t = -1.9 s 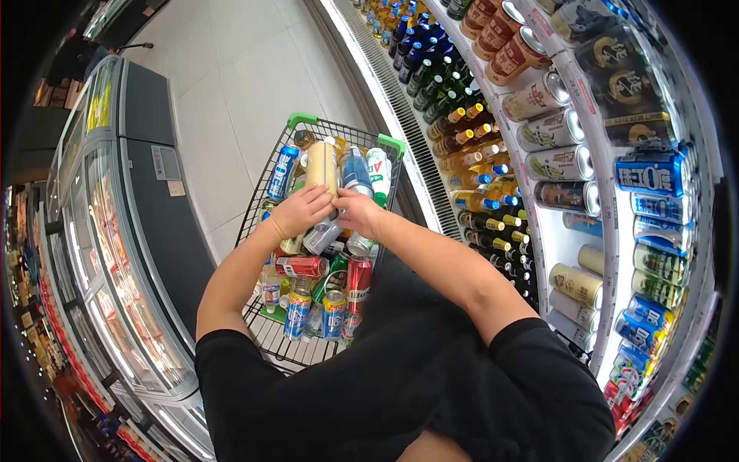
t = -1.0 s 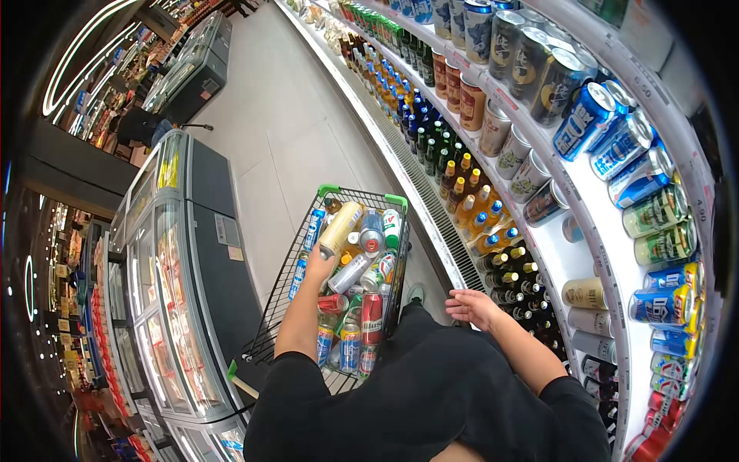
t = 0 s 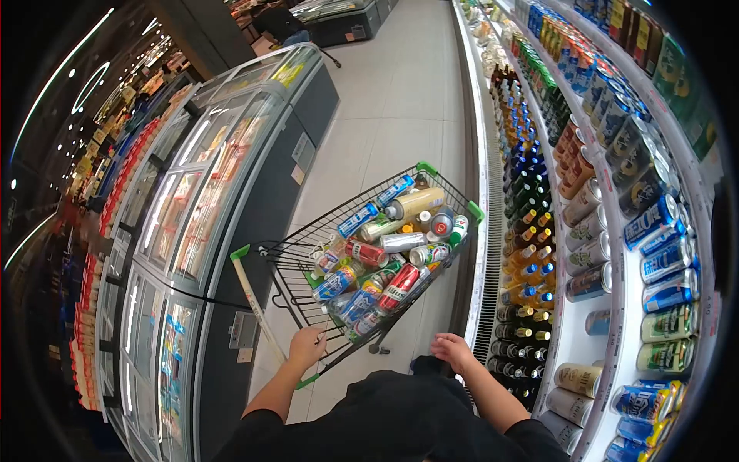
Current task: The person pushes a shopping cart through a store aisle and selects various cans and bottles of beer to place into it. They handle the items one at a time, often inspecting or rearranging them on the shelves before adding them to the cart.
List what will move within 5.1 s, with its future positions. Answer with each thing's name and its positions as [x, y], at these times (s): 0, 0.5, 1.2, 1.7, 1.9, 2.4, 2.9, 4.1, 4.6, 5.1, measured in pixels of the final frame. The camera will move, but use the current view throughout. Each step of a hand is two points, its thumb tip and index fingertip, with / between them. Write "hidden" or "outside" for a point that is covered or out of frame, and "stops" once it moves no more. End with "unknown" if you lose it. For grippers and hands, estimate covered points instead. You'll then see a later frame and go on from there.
shopping cart with green corners: [369, 263] [330, 287] [337, 301] [351, 304] [361, 297] [378, 287] [390, 263] [396, 209] [390, 163] [383, 130]
left hand: [326, 339]/[324, 332] [281, 341]/[279, 332] [295, 360]/[288, 359] [283, 332]/[274, 332] [289, 348]/[278, 348] [298, 356]/[286, 356] [304, 311]/[291, 313] [330, 287]/[316, 293] [326, 220]/[313, 229] [330, 171]/[318, 183]
right hand: [439, 339]/[436, 336] [290, 379]/[292, 360] [319, 403]/[315, 382] [354, 410]/[355, 409] [369, 418]/[368, 416] [385, 421]/[384, 415] [404, 385]/[406, 387] [443, 315]/[447, 315] [424, 255]/[431, 253] [417, 203]/[424, 203]

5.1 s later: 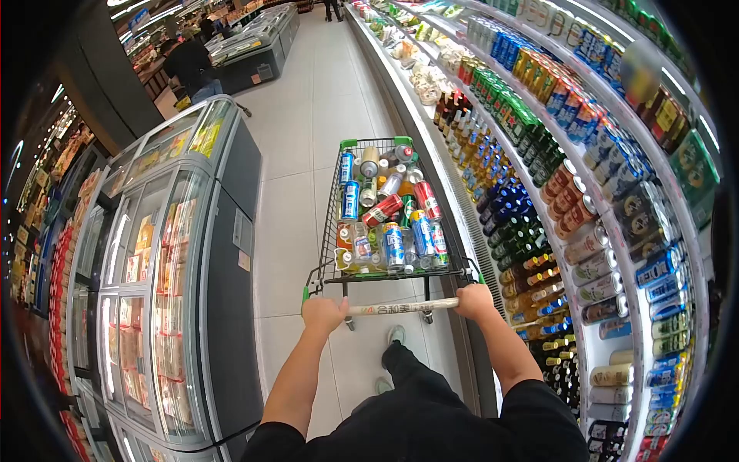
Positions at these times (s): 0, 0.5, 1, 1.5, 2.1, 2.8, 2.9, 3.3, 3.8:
shopping cart with green corners: [387, 222] [367, 172] [343, 157] [325, 151] [332, 146] [332, 128] [333, 124] [341, 116] [350, 107]
left hand: [345, 299]/[329, 312] [324, 245]/[308, 258] [285, 210]/[273, 218] [258, 181]/[249, 183] [260, 148]/[256, 146] [280, 115]/[279, 114] [285, 113]/[284, 110] [303, 100]/[304, 97] [324, 87]/[327, 87]
right hand: [457, 305]/[463, 302] [429, 262]/[435, 261] [377, 251]/[382, 251] [297, 244]/[305, 249] [260, 213]/[265, 219] [249, 172]/[251, 180] [250, 165]/[252, 172] [258, 141]/[259, 149] [274, 125]/[272, 131]

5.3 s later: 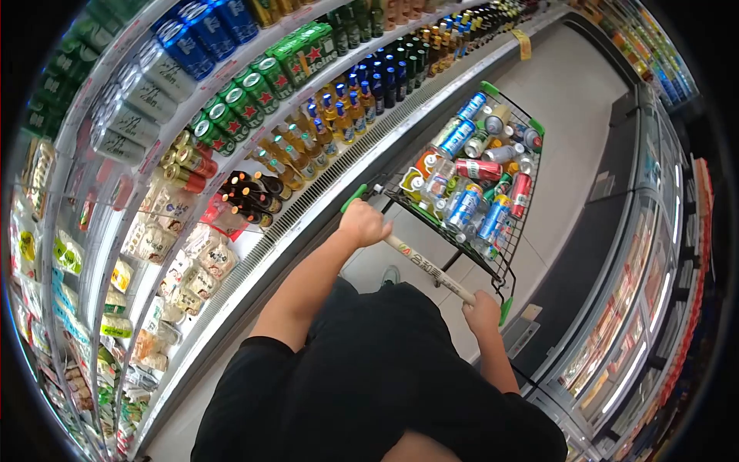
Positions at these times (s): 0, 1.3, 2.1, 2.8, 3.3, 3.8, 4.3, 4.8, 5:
shopping cart with green corners: [468, 191] [475, 175] stops
white beer can: [144, 102] [144, 102] [150, 116] [403, 165] [433, 169] [420, 168] stops
left hand: [390, 225]/[369, 229] [182, 143]/[177, 136] [169, 119]/[141, 121] [380, 178]/[394, 143] [418, 188]/[418, 167] [416, 191]/[419, 180] [303, 145]/[304, 136] [171, 78]/[146, 83] [177, 73]/[152, 79]
right hand: [465, 304]/[473, 300] [191, 133]/[182, 113] [141, 128]/[131, 103] [391, 165]/[420, 153] [434, 153]/[449, 155] [425, 153]/[434, 161] [349, 117]/[351, 105] [155, 79]/[151, 55] [155, 85]/[151, 59]

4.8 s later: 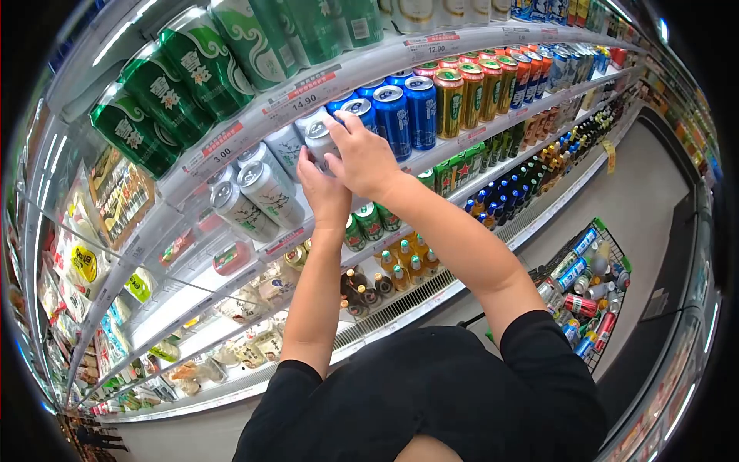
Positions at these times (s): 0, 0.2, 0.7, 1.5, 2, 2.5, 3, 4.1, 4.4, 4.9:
white beer can: [324, 141] [322, 141] [474, 235] [542, 311] stops
green Heineken can: [352, 234] [352, 234] [352, 234] [352, 234] [352, 234] [352, 234] [348, 228] [567, 309] [562, 324] [556, 320]
left hand: [342, 159]/[303, 148] [349, 155]/[310, 145] [491, 254]/[482, 217] [538, 333]/[540, 313] [537, 318]/[538, 310] [390, 249]/[378, 233] [359, 226]/[338, 215] [565, 319]/[570, 289] [552, 336]/[550, 323] [546, 335]/[551, 324]
right hand: [330, 156]/[329, 120] [327, 164]/[327, 125] [469, 252]/[508, 218] [545, 301]/[548, 307] [550, 301]/[567, 302] [444, 268]/[443, 252] [361, 246]/[359, 223] [554, 316]/[568, 316] [554, 325]/[561, 336] [547, 325]/[556, 334]

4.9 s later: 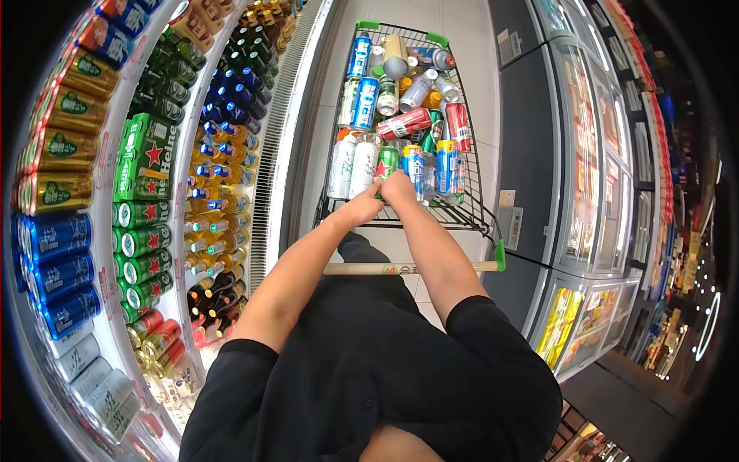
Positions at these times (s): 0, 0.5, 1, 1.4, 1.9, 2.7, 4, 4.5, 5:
green Heineken can: [147, 290] [147, 290] [146, 290] [149, 298] [238, 261] [431, 173] stops
blue beer can: [69, 312] [69, 312] [69, 312] [69, 312] [69, 312] [69, 312] [64, 319] [100, 327] [361, 197]
left hand: [380, 206]/[379, 182] [232, 254]/[224, 243] [148, 286]/[128, 296] [151, 294]/[131, 305] [252, 274]/[207, 249] [418, 238]/[412, 207] [75, 297]/[66, 315] [117, 299]/[97, 302] [360, 227]/[338, 191]
right hand: [378, 182]/[398, 179] [294, 217]/[295, 205] [199, 304]/[193, 295] [210, 304]/[206, 295] [254, 291]/[244, 243] [423, 187]/[441, 185] [132, 331]/[114, 317] [186, 307]/[168, 277] [347, 201]/[356, 187]

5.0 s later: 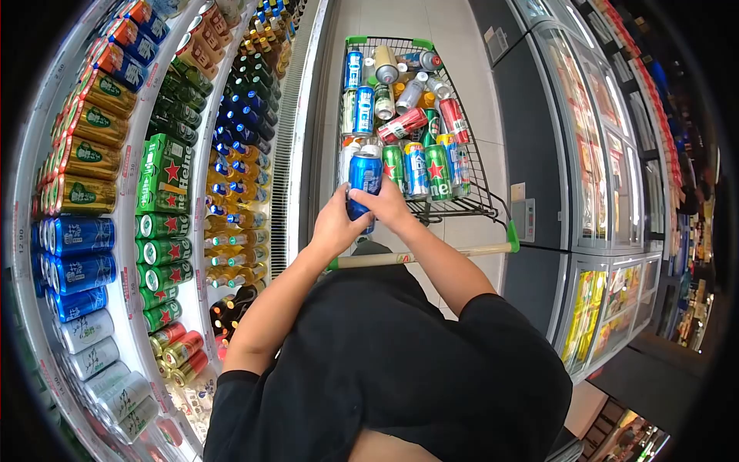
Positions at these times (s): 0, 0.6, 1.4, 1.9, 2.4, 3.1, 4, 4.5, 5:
blue beer can: [365, 185] [381, 124] [357, 132] [360, 136] [366, 135] stops
blue beer can: [83, 271] [83, 271] [83, 271] [83, 271] [83, 271] [74, 280] [400, 141] [382, 116] [378, 112]
left hand: [368, 215]/[344, 185] [368, 214]/[362, 199] [361, 221]/[355, 209] [350, 227]/[344, 214] [136, 277]/[120, 283] [83, 270]/[71, 290] [397, 189]/[379, 171] [381, 206]/[372, 194] [354, 219]/[349, 207]
right hand: [353, 192]/[361, 181] [378, 138]/[391, 126] [364, 145]/[364, 124] [370, 136]/[364, 124] [249, 185]/[233, 174] [188, 271]/[170, 263] [396, 164]/[411, 139] [400, 125]/[390, 104] [399, 116]/[390, 94]

